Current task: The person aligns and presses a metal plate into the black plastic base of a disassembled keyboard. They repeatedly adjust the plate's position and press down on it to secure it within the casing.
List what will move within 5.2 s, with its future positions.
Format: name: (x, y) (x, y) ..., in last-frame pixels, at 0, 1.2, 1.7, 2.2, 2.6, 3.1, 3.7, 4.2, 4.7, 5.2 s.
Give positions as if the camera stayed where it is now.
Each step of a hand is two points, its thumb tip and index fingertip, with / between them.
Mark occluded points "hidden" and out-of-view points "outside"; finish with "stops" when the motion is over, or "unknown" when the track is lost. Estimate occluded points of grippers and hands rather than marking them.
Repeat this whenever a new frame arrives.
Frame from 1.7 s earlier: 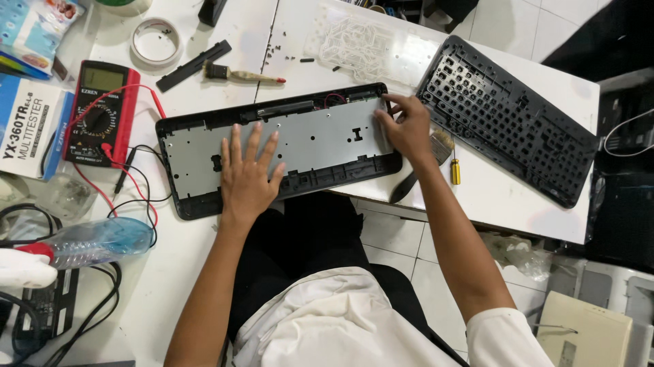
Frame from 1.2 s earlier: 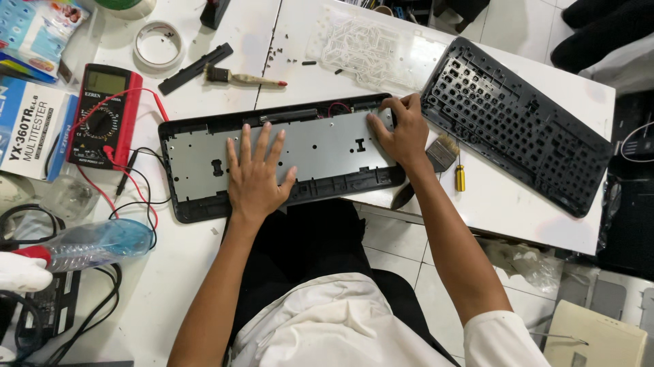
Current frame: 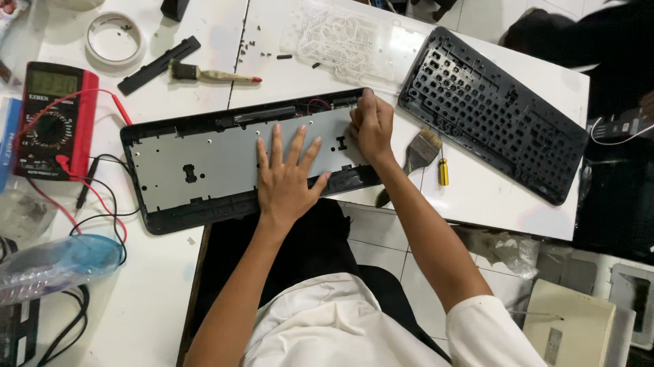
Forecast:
silver metal plate: (248, 160) (258, 158) (288, 146) (169, 170) (246, 158) (257, 126) (251, 134) (276, 192) (257, 161) (253, 143)
black plastic keyboard base: (250, 162) (262, 174) (262, 174) (262, 174) (262, 174) (262, 174) (262, 174) (262, 174) (262, 174) (252, 159)
left hand: (329, 172)/(319, 140) (330, 163)/(344, 97) (420, 123)/(355, 79) (55, 127)/(84, 31) (40, 189)/(89, 143) (131, 149)/(99, 122) (128, 155)/(93, 131) (165, 210)/(149, 200) (166, 184)/(123, 165) (188, 189)/(131, 144)
right hand: (367, 88)/(363, 120) (425, 125)/(411, 146) (417, 151)/(426, 143) (355, 181)/(320, 177) (390, 141)/(398, 127) (393, 100)/(397, 78) (381, 106)/(383, 89) (388, 160)/(391, 147) (369, 134)/(377, 118) (364, 130)/(377, 107)

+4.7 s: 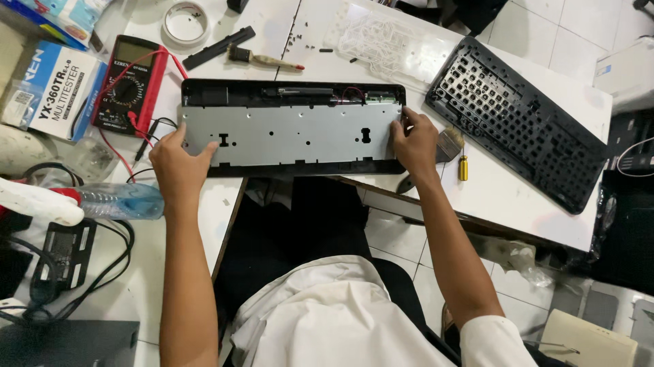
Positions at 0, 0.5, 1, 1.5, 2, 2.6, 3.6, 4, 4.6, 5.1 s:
silver metal plate: (293, 136) (292, 118) (293, 125) (292, 125) (292, 125) (279, 119) (284, 121) (281, 121) (290, 119) (295, 122)
black plastic keyboard base: (294, 128) (294, 124) (294, 124) (294, 123) (278, 123) (259, 121) (254, 123) (253, 121) (270, 118) (283, 119)
left hand: (214, 146)/(181, 125) (231, 153)/(190, 107) (233, 150)/(188, 108) (229, 167)/(178, 124) (229, 170)/(174, 125) (227, 170)/(181, 127) (227, 168)/(178, 125) (226, 167)/(181, 126) (213, 150)/(202, 137) (230, 157)/(236, 134)
right hand: (395, 122)/(404, 109) (391, 117)/(405, 98) (403, 120)/(411, 100) (306, 157)/(304, 101) (241, 174)/(204, 107) (236, 158)/(198, 90) (242, 152)/(207, 105) (225, 154)/(201, 110) (301, 127)/(290, 107) (302, 132)/(298, 120)

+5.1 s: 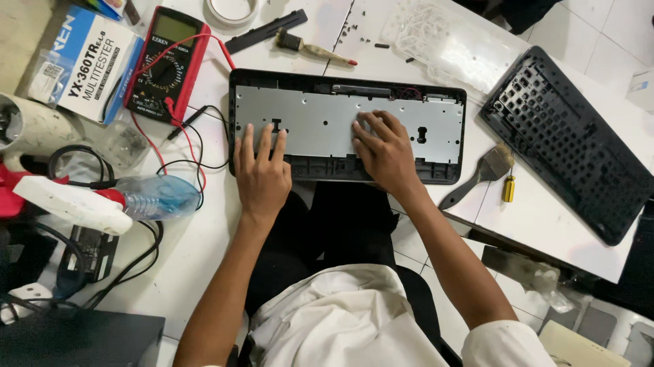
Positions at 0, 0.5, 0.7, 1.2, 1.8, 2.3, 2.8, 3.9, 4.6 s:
black plastic keyboard base: (346, 127) (348, 133) (349, 133) (347, 131) (348, 137) (348, 135) (348, 134) (348, 140) (345, 141)
left hand: (275, 156)/(283, 132) (287, 152)/(289, 128) (297, 145)/(294, 126) (306, 151)/(314, 116) (329, 147)/(315, 121) (338, 159)/(349, 91) (328, 129)/(327, 88) (324, 173)/(328, 98) (321, 150)/(325, 103)
right hand: (354, 137)/(351, 124) (400, 167)/(409, 139) (395, 172)/(409, 138) (383, 166)/(404, 127) (391, 164)/(399, 135) (387, 161)/(400, 135) (385, 162)/(396, 139) (376, 163)/(388, 132) (367, 147)/(388, 132)

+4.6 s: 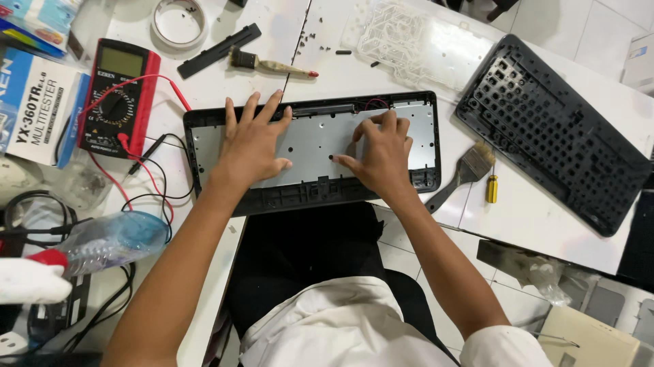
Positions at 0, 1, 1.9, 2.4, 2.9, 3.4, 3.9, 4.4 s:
left hand: (290, 166)/(290, 116) (302, 163)/(290, 136) (379, 158)/(384, 133) (381, 161)/(384, 137) (392, 152)/(387, 132) (410, 136)/(418, 109) (429, 137)/(420, 105) (426, 140)/(420, 106)
right hand: (339, 159)/(358, 142) (439, 135)/(442, 124) (432, 136)/(436, 133) (431, 140)/(436, 143) (428, 138)/(434, 140) (435, 90)/(434, 82) (428, 94)/(427, 89) (429, 95)/(427, 90)

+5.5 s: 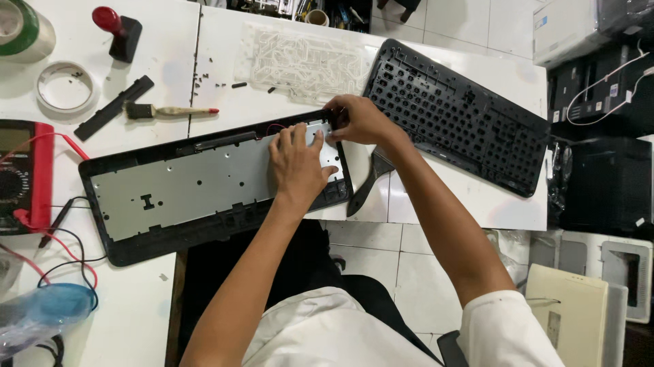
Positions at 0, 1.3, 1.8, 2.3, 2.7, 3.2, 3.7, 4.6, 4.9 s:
black plastic keyboard base: (219, 187) (220, 185) (222, 180) (217, 186) (225, 180) (225, 177) (231, 181) (225, 180) (225, 180)
left hand: (334, 170)/(318, 137) (294, 180)/(290, 157) (293, 177)/(289, 153) (260, 191)/(253, 171) (163, 208)/(147, 192) (169, 205)/(144, 183) (192, 205)/(146, 186) (152, 204)/(138, 199) (148, 210)/(140, 191)
right hand: (328, 141)/(326, 109) (315, 151)/(324, 112) (315, 147)/(323, 102) (297, 169)/(290, 155) (301, 177)/(293, 162) (302, 175)/(293, 160) (298, 175)/(292, 158) (297, 177)/(297, 164) (293, 179)/(297, 164)

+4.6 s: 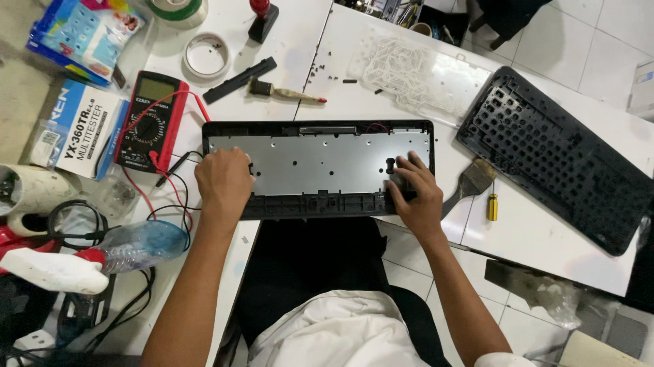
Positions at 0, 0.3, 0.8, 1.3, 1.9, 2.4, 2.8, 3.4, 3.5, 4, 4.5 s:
left hand: (250, 175)/(239, 168) (248, 180)/(244, 162) (247, 177)/(243, 157) (243, 163)/(236, 152) (248, 172)/(239, 151) (252, 178)/(238, 159) (253, 178)/(241, 153) (350, 181)/(352, 155) stops
right hand: (386, 182)/(392, 169) (383, 183)/(392, 170) (285, 170)/(311, 195) (253, 161)/(271, 170) (353, 162)/(349, 153) (356, 170)/(357, 151) (355, 169)/(356, 151) (356, 168)/(358, 150) (356, 168)/(357, 151) (356, 171)/(352, 150) (357, 168)/(349, 147)

